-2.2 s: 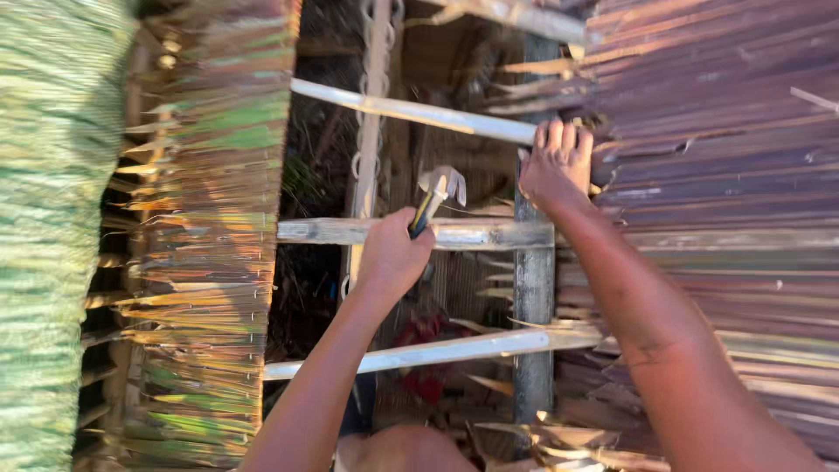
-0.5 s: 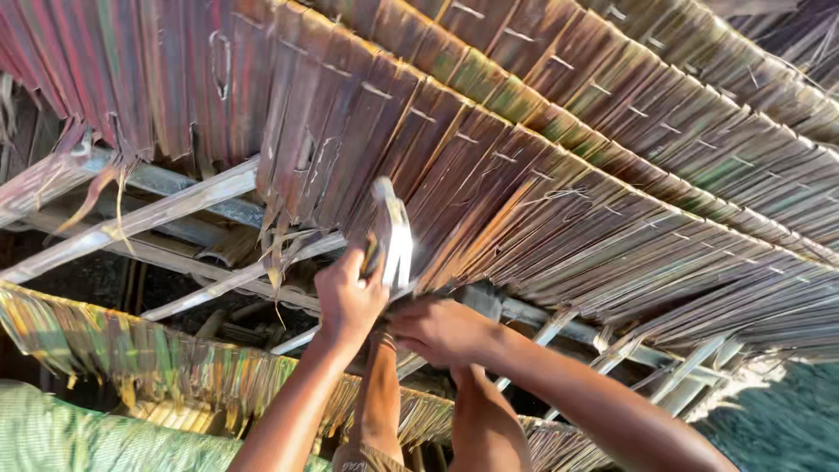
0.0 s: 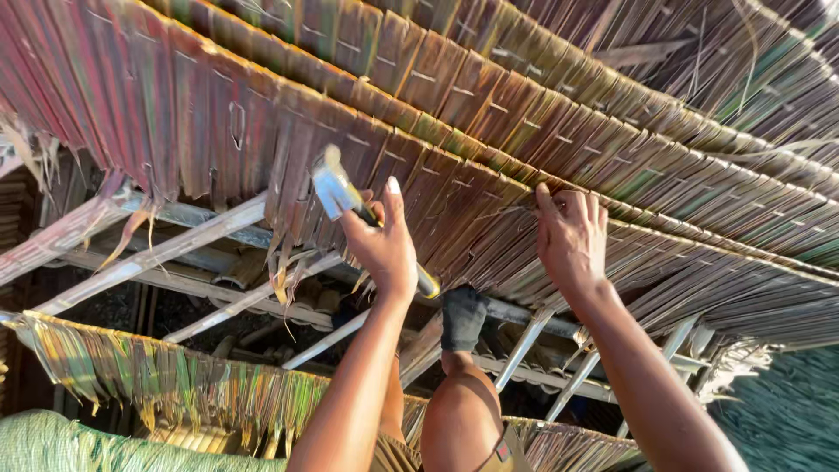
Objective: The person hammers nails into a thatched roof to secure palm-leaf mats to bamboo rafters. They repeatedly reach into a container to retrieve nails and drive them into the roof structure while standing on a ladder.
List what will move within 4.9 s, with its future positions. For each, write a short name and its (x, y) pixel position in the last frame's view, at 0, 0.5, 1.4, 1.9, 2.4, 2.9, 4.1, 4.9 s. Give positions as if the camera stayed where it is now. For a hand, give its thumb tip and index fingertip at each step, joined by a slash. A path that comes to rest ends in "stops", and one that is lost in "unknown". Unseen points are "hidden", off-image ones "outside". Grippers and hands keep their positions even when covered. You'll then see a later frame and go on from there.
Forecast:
claw hammer with yellow and black handle: (367, 220) (274, 288) outside outside (304, 386) (303, 416) outside (357, 353)
reddish-brown palm-leaf mat: (413, 210) (293, 259) outside outside (249, 424) outside outside (295, 407)
left hand: (393, 185)/(366, 186) (286, 254)/(246, 247) outside outside (292, 406)/(297, 406) (296, 440)/(291, 443) outside (356, 372)/(361, 372)
right hand: (540, 209)/(542, 182) (490, 366)/(482, 340) outside outside (179, 376)/(163, 407) (103, 430)/(73, 447) outside (161, 324)/(164, 319)

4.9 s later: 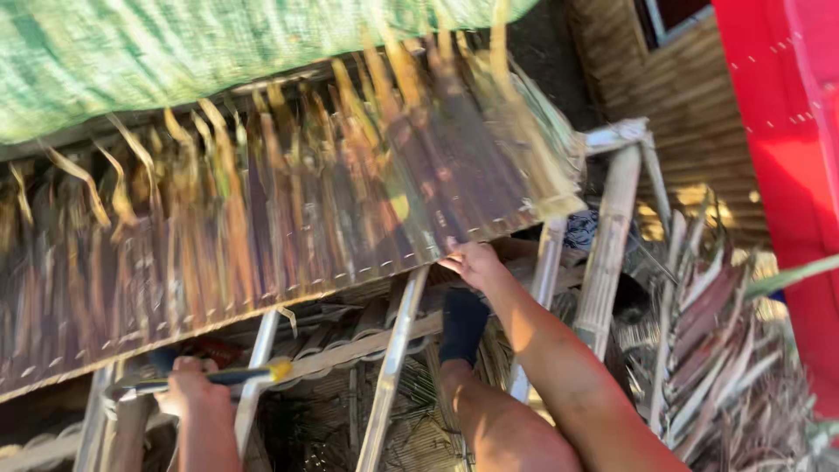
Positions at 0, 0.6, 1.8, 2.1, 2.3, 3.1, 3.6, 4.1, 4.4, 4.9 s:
claw hammer with yellow and black handle: (199, 380) (393, 281) outside outside outside (649, 228) (573, 198) (591, 205) (595, 246) (601, 234)
reddish-brown palm-leaf mat: (223, 236) (294, 217) outside outside outside outside (368, 176) (405, 159) stops
left hand: (178, 358)/(172, 356) (394, 251)/(383, 248) outside outside outside (477, 260)/(475, 254) (495, 242)/(491, 240) (549, 213)/(550, 207) (551, 218)/(554, 213) (552, 217)/(555, 214)
right hand: (447, 240)/(448, 239) (443, 243)/(447, 247) outside outside outside (639, 283)/(648, 294) (558, 212)/(561, 214) (581, 224)/(586, 228) (595, 265)/(595, 276) (603, 253)/(604, 264)

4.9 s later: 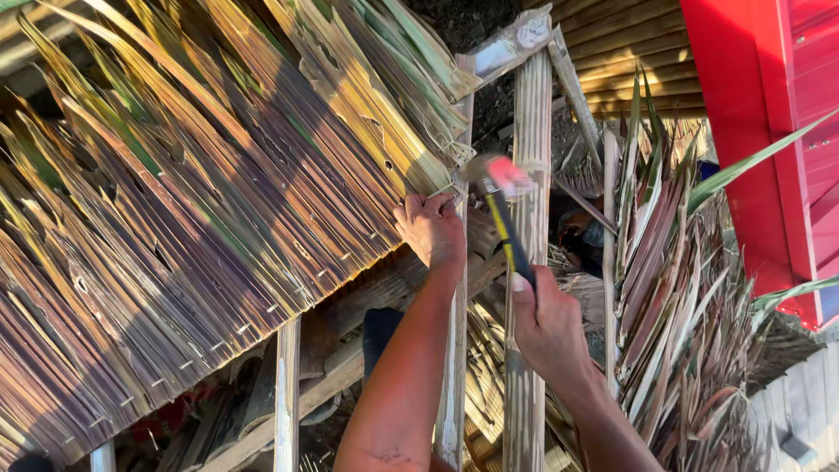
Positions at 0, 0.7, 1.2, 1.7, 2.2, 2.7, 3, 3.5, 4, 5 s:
claw hammer with yellow and black handle: (510, 239) (493, 231) (490, 225) (488, 223) (494, 214) (524, 250) (623, 306) (500, 226) (507, 302) outside
reddish-brown palm-leaf mat: (184, 203) (178, 215) (183, 212) (188, 214) (194, 206) (15, 355) stops
left hand: (447, 200)/(449, 195) (425, 221)/(415, 213) (411, 207)/(415, 203) (416, 206)/(414, 200) (419, 211)/(416, 208) (424, 206)/(466, 240) (423, 203)/(463, 246) (425, 195)/(463, 240) (405, 269)/(411, 279) outside
right hand: (516, 276)/(522, 280) (502, 260)/(513, 269) (499, 253)/(508, 268) (499, 257)/(508, 268) (501, 253)/(512, 257) (523, 277)/(526, 268) (563, 300)/(559, 289) (515, 265)/(525, 262) (516, 342)/(525, 341) outside

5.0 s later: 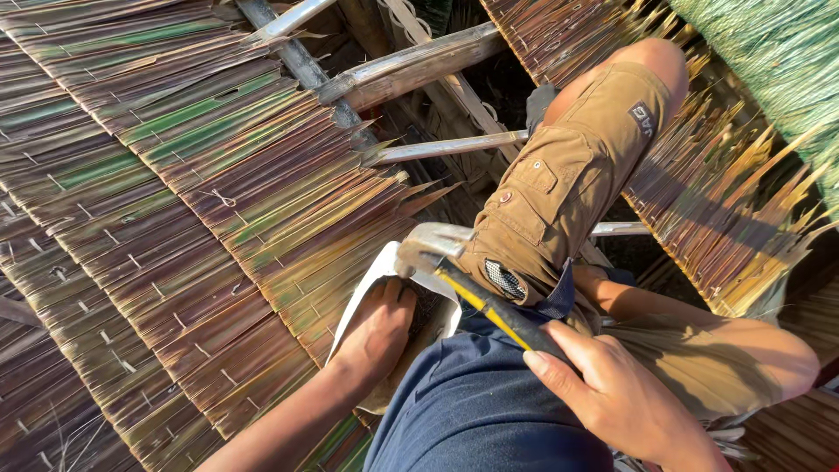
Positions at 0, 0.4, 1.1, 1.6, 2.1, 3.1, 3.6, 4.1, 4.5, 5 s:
claw hammer with yellow and black handle: (496, 312) (563, 286) (680, 260) (668, 269) (684, 274) (644, 272) (637, 273) (657, 257) (658, 255) (723, 256)
left hand: (401, 322)/(411, 296) (438, 286)/(446, 265) (652, 216)/(655, 216) (638, 234)/(639, 234) (639, 230)/(641, 231) (606, 215)/(603, 211) (621, 219)/(614, 223) (633, 213)/(619, 244) (636, 215)/(620, 245) (620, 222)/(604, 225)
right hand: (535, 361)/(546, 356) (611, 340)/(607, 350) (683, 274)/(673, 286) (666, 278)/(655, 287) (676, 271)/(669, 276) (641, 277)/(626, 286) (634, 277)/(621, 287) (659, 268)/(654, 273) (654, 272)/(646, 280) (722, 269)/(705, 285)

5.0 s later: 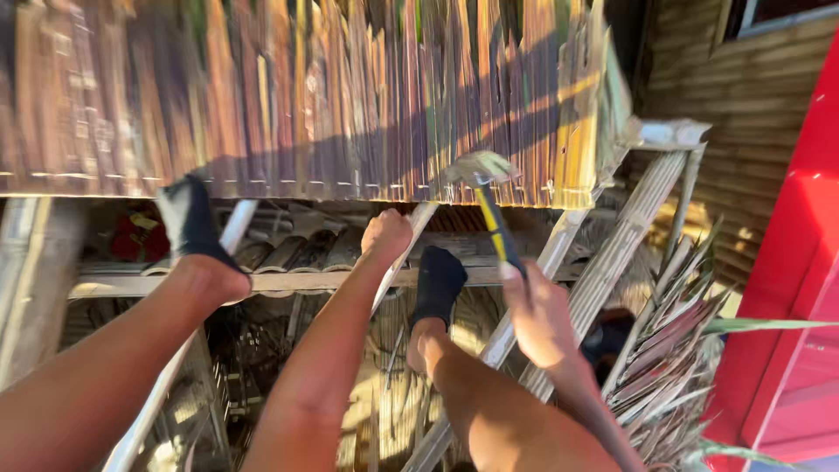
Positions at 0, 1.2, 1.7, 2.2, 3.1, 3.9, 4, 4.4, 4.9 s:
claw hammer with yellow and black handle: (499, 236) outside outside (305, 261) (274, 222) (281, 216) (292, 219) (292, 229) (284, 226)
left hand: (405, 211)/(399, 219) outside outside (216, 222)/(214, 212) (264, 185)/(264, 181) (234, 183)/(223, 171) (233, 180)/(228, 174) (249, 182)/(248, 181) (252, 183)/(250, 182)
right hand: (506, 271)/(512, 287) outside outside (312, 277)/(321, 300) (264, 250)/(281, 259) (280, 244)/(295, 256) (285, 246)/(298, 259) (286, 252)/(299, 268) (280, 265)/(289, 276)

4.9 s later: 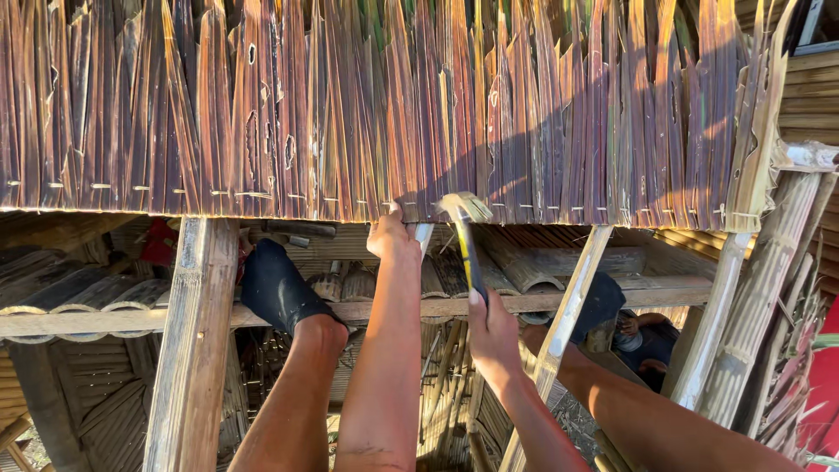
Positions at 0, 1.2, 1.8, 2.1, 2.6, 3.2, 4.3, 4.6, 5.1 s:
claw hammer with yellow and black handle: (471, 260) (488, 251) (477, 331) outside outside outside (261, 230) (231, 228) (273, 222)
left hand: (396, 205)/(393, 204) (404, 205)/(423, 253) (393, 233)/(391, 243) outside outside outside (212, 198)/(211, 192) (207, 198)/(209, 193) (172, 180)/(174, 185)
right hand: (478, 304)/(474, 313) (483, 288)/(480, 294) (495, 364)/(489, 385) outside outside outside (277, 268)/(297, 275) (250, 258)/(273, 262) (279, 251)/(304, 261)

